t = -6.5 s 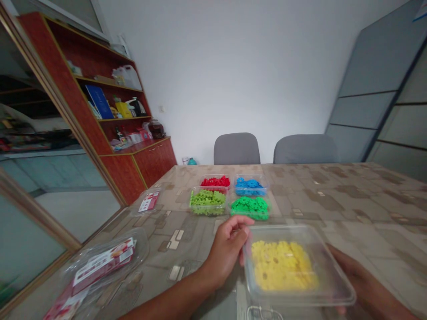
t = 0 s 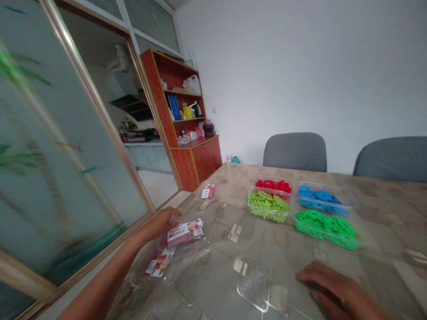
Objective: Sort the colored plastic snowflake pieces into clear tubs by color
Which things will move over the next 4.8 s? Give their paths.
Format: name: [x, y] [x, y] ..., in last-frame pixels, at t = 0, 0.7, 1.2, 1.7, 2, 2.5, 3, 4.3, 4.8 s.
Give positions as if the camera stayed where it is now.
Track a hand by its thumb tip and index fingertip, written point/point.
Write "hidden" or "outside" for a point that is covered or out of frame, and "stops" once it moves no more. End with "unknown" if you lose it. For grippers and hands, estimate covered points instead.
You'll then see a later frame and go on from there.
clear tub of lime green pieces: [269, 205] [269, 205] [269, 205] [269, 205] [269, 205] [269, 205] [267, 204] [270, 231] [336, 318]
clear lid with maroon and white label: [185, 234] [188, 242] [189, 232] [182, 239] [201, 246] [223, 245] [246, 229] [222, 241] [222, 241]
left hand: [184, 221]/[182, 217] [193, 225]/[190, 225] [190, 217]/[188, 218] [184, 213]/[185, 214] [202, 215]/[206, 217] [232, 202]/[227, 210] [254, 206]/[260, 185] [259, 253]/[268, 206] outside/[322, 279]
right hand: [310, 291]/[297, 287] [312, 290]/[303, 292] [313, 290]/[302, 289] [312, 289]/[302, 290] [313, 289]/[303, 292] [310, 265]/[296, 257] [277, 223]/[273, 192] [286, 250]/[269, 202] unknown

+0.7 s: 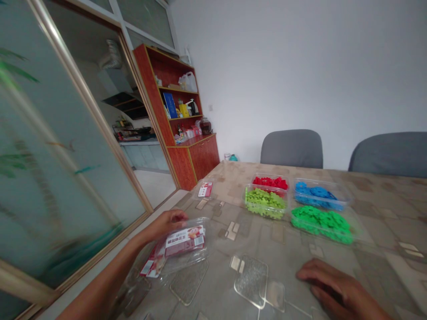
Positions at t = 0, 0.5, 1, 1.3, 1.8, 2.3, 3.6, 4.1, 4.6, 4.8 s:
clear tub of lime green pieces: [266, 203] [266, 203] [266, 203] [266, 203] [266, 203] [264, 202] [267, 229] [331, 312] [328, 308] [331, 312]
clear lid with maroon and white label: [185, 241] [185, 231] [178, 238] [197, 246] [219, 244] [242, 227] [218, 240] [218, 240] [209, 241] [210, 237]
left hand: [190, 224]/[187, 224] [186, 216]/[185, 218] [180, 212]/[182, 214] [198, 214]/[202, 216] [228, 200]/[224, 209] [251, 203]/[257, 183] [256, 250]/[264, 204] outside/[317, 274] [186, 262]/[218, 240] [192, 257]/[219, 240]
right hand: [309, 285]/[299, 287] [309, 285]/[298, 284] [308, 284]/[299, 285] [309, 284]/[299, 287] [306, 261]/[293, 253] [273, 220]/[270, 189] [283, 246]/[266, 199] unknown

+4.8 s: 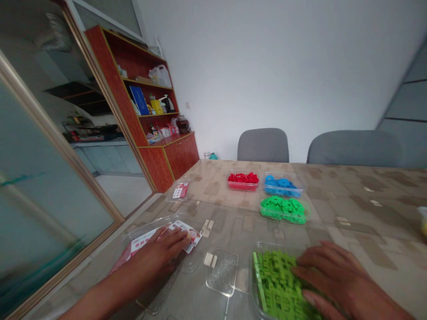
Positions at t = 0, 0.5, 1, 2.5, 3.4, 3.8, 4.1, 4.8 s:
clear tub of lime green pieces: [286, 284] [287, 286] [285, 286] [303, 302] stops
clear lid with maroon and white label: [180, 239] [187, 234] [212, 227] [305, 280] stops
left hand: [163, 263]/[193, 240] [180, 248]/[191, 239] [198, 231]/[211, 227] [265, 252]/[260, 234] [261, 241]/[254, 243] [262, 238]/[255, 244] [263, 238]/[251, 245] [264, 238]/[254, 250]
right hand: [299, 298]/[283, 279] [301, 277]/[301, 289] [300, 284]/[282, 269] [318, 249]/[313, 262] [311, 239]/[301, 247] [310, 240]/[301, 247] [307, 241]/[300, 249] [309, 240]/[304, 251]

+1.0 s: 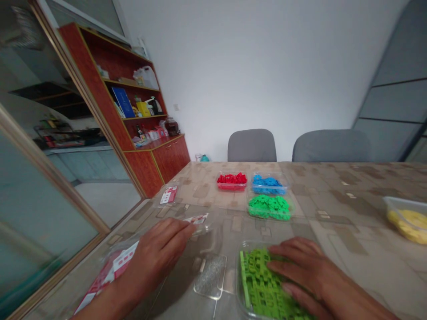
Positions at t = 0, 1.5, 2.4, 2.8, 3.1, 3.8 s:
clear tub of lime green pieces: [268, 283] [285, 296] stops
clear lid with maroon and white label: [193, 231] [283, 275] stops
left hand: [183, 236]/[197, 231] [251, 252]/[247, 233] [247, 240]/[241, 243] [248, 237]/[243, 244] [249, 237]/[238, 245] [249, 237]/[242, 250]
right hand: [283, 279]/[266, 266] [299, 243]/[296, 256] [293, 234]/[286, 243] [292, 235]/[286, 243] [290, 237]/[285, 245] [291, 235]/[288, 247]

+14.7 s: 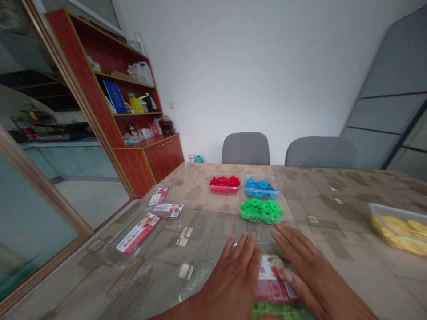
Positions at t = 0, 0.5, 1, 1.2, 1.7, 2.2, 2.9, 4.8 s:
clear tub of lime green pieces: [274, 292] [270, 294] [307, 285] [344, 261] [364, 227] [360, 224] [346, 223] [346, 223]
clear lid with red and white label: [272, 279] [270, 281] [303, 270] [341, 248] [363, 218] [361, 214] [349, 214] [349, 214]
left hand: outside/[268, 254] outside/[271, 261] outside/[292, 254] [343, 291]/[324, 234] [363, 244]/[348, 211] [342, 235]/[345, 219] [213, 195]/[216, 187] [130, 224]/[135, 219]
right hand: [282, 272]/[270, 239] [275, 286]/[265, 247] [311, 260]/[294, 233] unknown

